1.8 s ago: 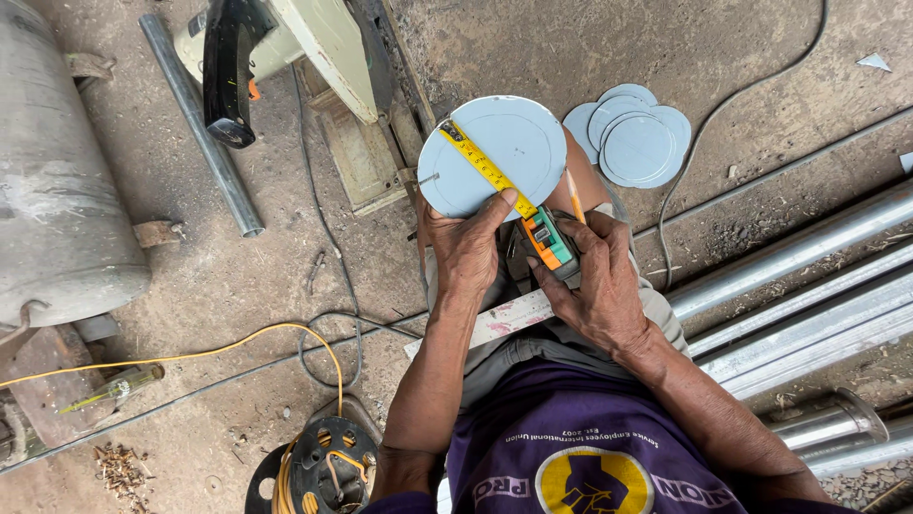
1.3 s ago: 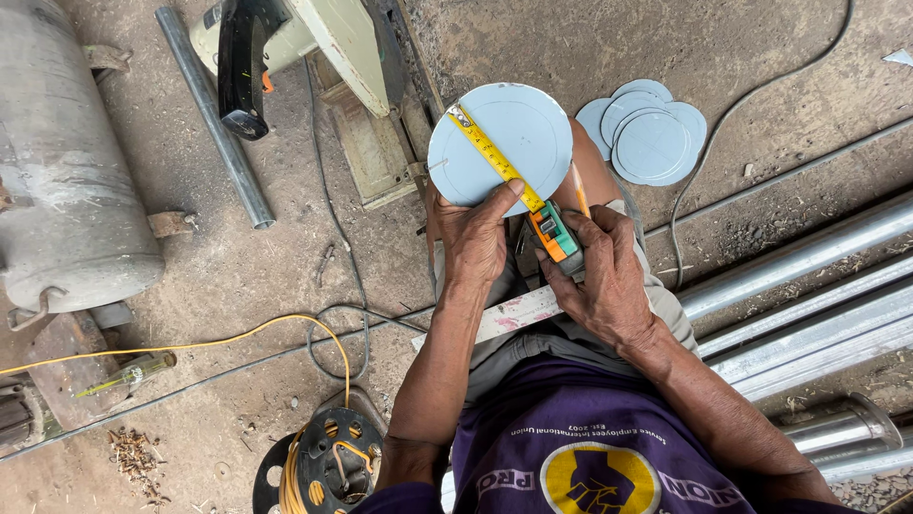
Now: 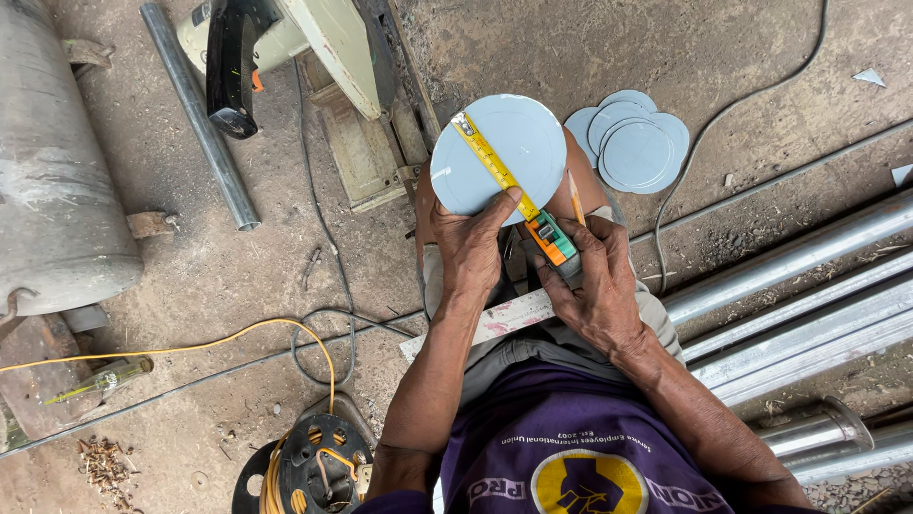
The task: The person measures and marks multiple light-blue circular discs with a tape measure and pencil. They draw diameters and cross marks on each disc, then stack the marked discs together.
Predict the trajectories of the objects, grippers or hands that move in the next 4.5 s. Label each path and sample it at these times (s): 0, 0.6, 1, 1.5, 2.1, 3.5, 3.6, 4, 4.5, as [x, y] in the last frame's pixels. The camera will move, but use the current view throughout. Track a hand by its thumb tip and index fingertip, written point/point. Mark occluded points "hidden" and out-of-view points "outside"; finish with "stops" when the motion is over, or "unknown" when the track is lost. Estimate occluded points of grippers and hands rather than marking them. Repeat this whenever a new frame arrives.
large light-blue disc: [498, 157] [497, 169] [500, 168] [504, 170] [510, 172] [518, 173] stops
orange and green tape measure: [551, 240] [547, 253] [549, 250] [551, 255] [555, 254] [559, 259] stops
orange pencil: [576, 203] [575, 218] [580, 218] [584, 224] [585, 223] [589, 229] [591, 228] [597, 219] [585, 220]
left hand: [514, 197]/[494, 170] [511, 208]/[461, 166] [515, 203]/[477, 166] [515, 208]/[490, 173] [522, 207]/[504, 187] [525, 201]/[509, 183] stops
right hand: [541, 267]/[568, 220] [542, 284]/[563, 231] [542, 284]/[568, 228] [545, 290]/[570, 236] [550, 290]/[573, 237] [547, 296]/[575, 238] [542, 308]/[578, 243] [593, 268]/[587, 237] [597, 271]/[587, 239]

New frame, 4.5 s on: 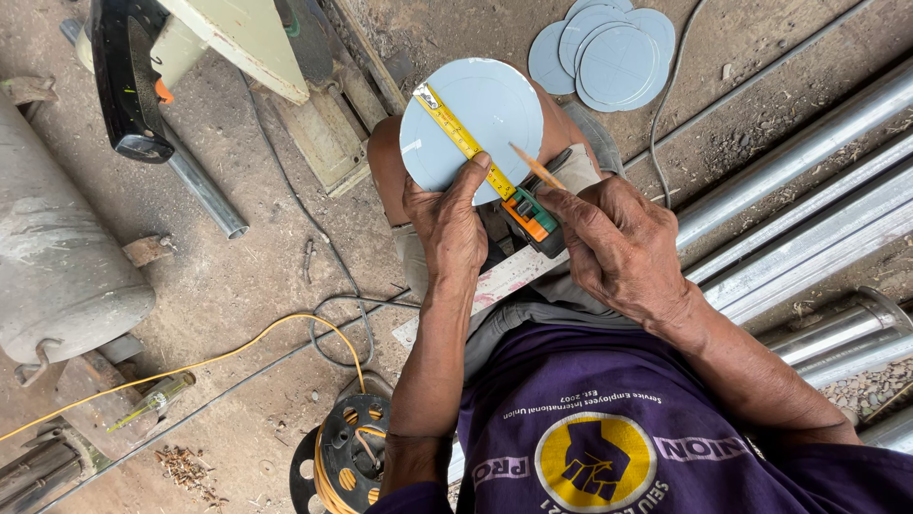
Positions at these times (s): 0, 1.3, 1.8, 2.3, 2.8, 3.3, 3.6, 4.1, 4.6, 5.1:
large light-blue disc: [471, 128] [486, 131] [490, 131] [495, 130] [507, 126] [504, 128] [507, 128] stops
orange and green tape measure: [532, 220] [551, 214] [550, 215] [547, 215] [505, 149] [542, 203] [551, 207] [551, 212] [562, 220] [574, 231]
orange pencil: [541, 171] [579, 166] [577, 180] [544, 183] [503, 129] [525, 152] [591, 240] [602, 230] [555, 161] [515, 98]
left hand: [482, 162]/[461, 143] [500, 160]/[478, 141] [507, 165]/[487, 145] [509, 165]/[494, 148] [517, 167]/[511, 151] [516, 167]/[499, 147] [519, 166]/[504, 151] [520, 164]/[507, 148] [518, 167]/[509, 149] [531, 169]/[523, 155]
right hand: [566, 224]/[546, 193] [537, 244]/[565, 189] [567, 252]/[562, 194] [568, 240]/[553, 198] [531, 198]/[513, 150] [548, 206]/[530, 167] [584, 237]/[563, 218] [584, 229]/[562, 204] [592, 192]/[570, 182] [527, 152]/[552, 154]

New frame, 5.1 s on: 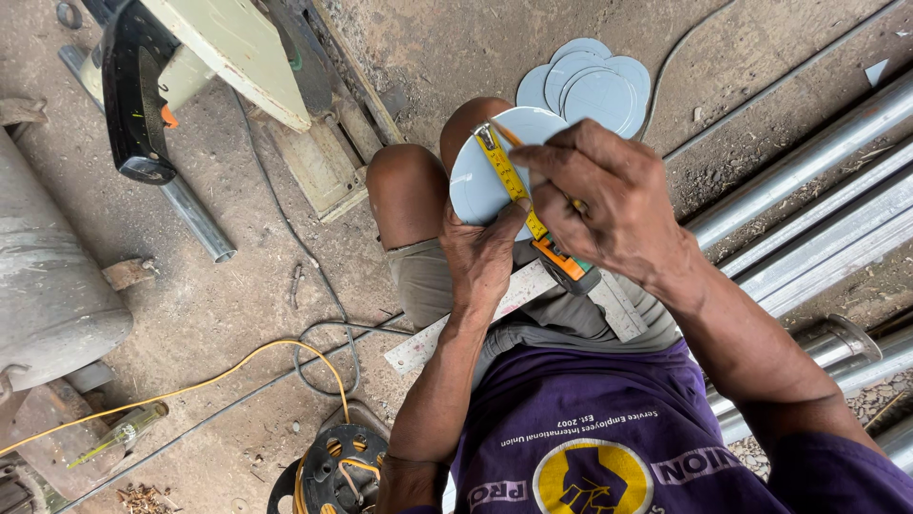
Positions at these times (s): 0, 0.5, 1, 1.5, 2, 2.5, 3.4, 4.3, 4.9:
large light-blue disc: [506, 168] [502, 155] [477, 152] [476, 150] [479, 171] [482, 167] [482, 158] [485, 150] [485, 149]
orange and green tape measure: [564, 261] [556, 234] [644, 209] [629, 212] [550, 219] stops
orange pencil: [512, 138] [577, 215] [672, 176] [657, 182] [566, 194] [562, 198] stops
left hand: [523, 202]/[515, 190] [512, 185]/[493, 164] [416, 178]/[445, 155] [451, 190]/[443, 171] [442, 190]/[447, 173] [460, 196]/[450, 175] [449, 186]/[440, 163] [494, 195]/[452, 162] [486, 189]/[463, 165]
right hand: [523, 187]/[545, 189] [543, 263]/[571, 203] [622, 212]/[655, 178] [604, 222]/[643, 179] [551, 246]/[552, 190] [549, 256]/[550, 199] [542, 251]/[552, 193] stops

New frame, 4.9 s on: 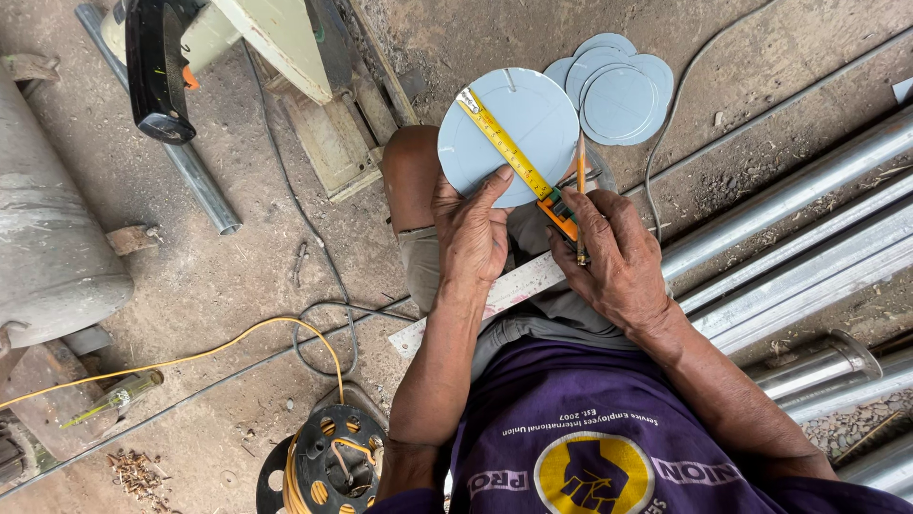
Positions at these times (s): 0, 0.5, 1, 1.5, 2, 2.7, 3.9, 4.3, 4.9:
orange and green tape measure: [562, 216] [560, 215] [560, 214] [563, 217] [554, 224] [554, 226] [554, 233] [546, 242] [547, 231]
orange pencil: [581, 193] [579, 192] [580, 192] [583, 195] [584, 204] [584, 212] [536, 154] [605, 243] [582, 167]
left hand: [506, 178]/[484, 152] [501, 174]/[483, 160] [500, 174]/[485, 154] [529, 174]/[481, 138] [524, 171]/[482, 143] [522, 173]/[484, 145] [526, 178]/[493, 154] [525, 179]/[492, 155] [507, 172]/[468, 152]
right hand: [555, 241]/[571, 186] [553, 243]/[569, 188] [554, 241]/[568, 186] [553, 242]/[574, 186] [538, 271]/[576, 200] [581, 223]/[577, 200] [551, 195]/[543, 167] [595, 228]/[586, 223] [535, 285]/[578, 196]

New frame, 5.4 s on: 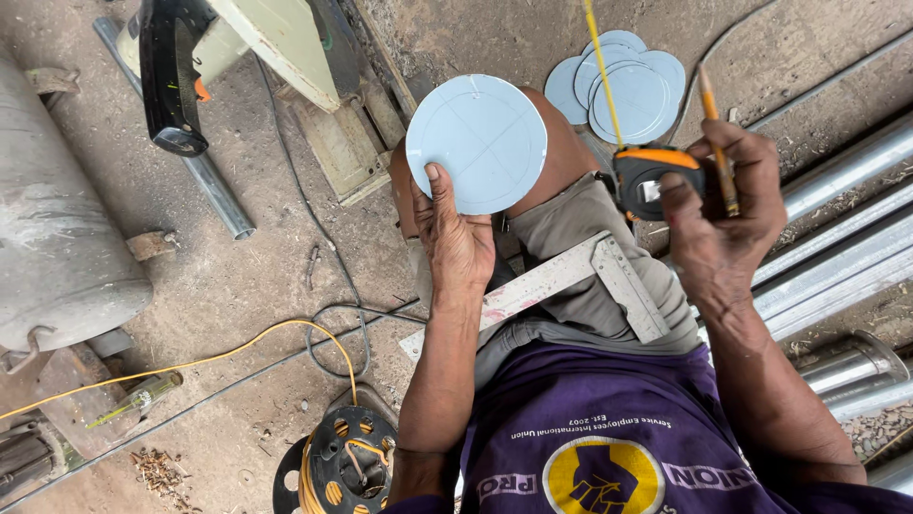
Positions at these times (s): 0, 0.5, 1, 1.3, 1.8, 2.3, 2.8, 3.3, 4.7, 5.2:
large light-blue disc: [476, 144] [435, 149] [442, 143] [440, 125] [426, 116] [435, 117] [477, 129] [496, 136] [500, 148] [507, 146]
orange and green tape measure: [658, 184] [640, 131] [656, 133] [672, 143] [675, 150] [677, 156] [692, 148] [559, 211] stops
orange pencil: [718, 140] [666, 97] [690, 102] [709, 111] [710, 120] [712, 125] [737, 117] [585, 186] [565, 192] [572, 200]
left hand: [432, 172]/[425, 144] [392, 185]/[400, 165] [390, 177]/[412, 154] [397, 167]/[424, 135] [390, 167]/[421, 126] [388, 173]/[423, 126] [425, 172]/[462, 132] [466, 171]/[464, 144] [506, 183]/[474, 158] [514, 178]/[481, 154]
right hand: [677, 178]/[703, 139] [647, 126]/[657, 90] [663, 130]/[676, 98] [682, 137]/[697, 107] [683, 142]/[700, 116] [686, 148]/[705, 117] [705, 149]/[727, 110] [572, 249]/[577, 207] [574, 258]/[557, 217] [577, 254]/[562, 222]

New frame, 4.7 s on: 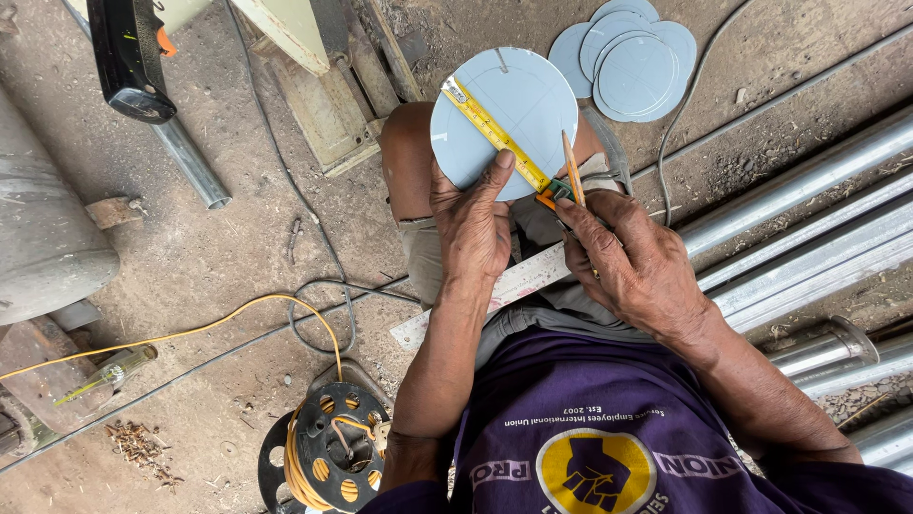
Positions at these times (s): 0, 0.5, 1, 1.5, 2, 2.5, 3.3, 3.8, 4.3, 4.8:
large light-blue disc: [504, 123] [512, 120] [517, 123] [522, 120] [524, 121] [536, 117] [526, 112] [524, 116] [523, 116] [517, 119]
orange and green tape measure: [558, 196] [563, 198] [571, 199] [572, 208] [574, 214] [596, 205] [578, 212] [574, 210] stops
orange pencil: [573, 174] [581, 183] [588, 188] [593, 186] [601, 177] [631, 164] [615, 165] [614, 167] [613, 167] [596, 170]
left hand: [509, 161]/[475, 132] [519, 156]/[483, 128] [526, 155]/[493, 132] [529, 150]/[498, 125] [530, 154]/[496, 126] [542, 152]/[515, 128] [529, 141]/[504, 120] [525, 144]/[499, 127] stops
right hand: [577, 243]/[565, 201] [581, 240]/[571, 207] [585, 239]/[576, 208] [566, 252]/[581, 208] [569, 252]/[598, 198] [592, 232]/[619, 186] [565, 248]/[606, 193] [569, 247]/[607, 192] [561, 251]/[605, 194] [554, 251]/[590, 192]

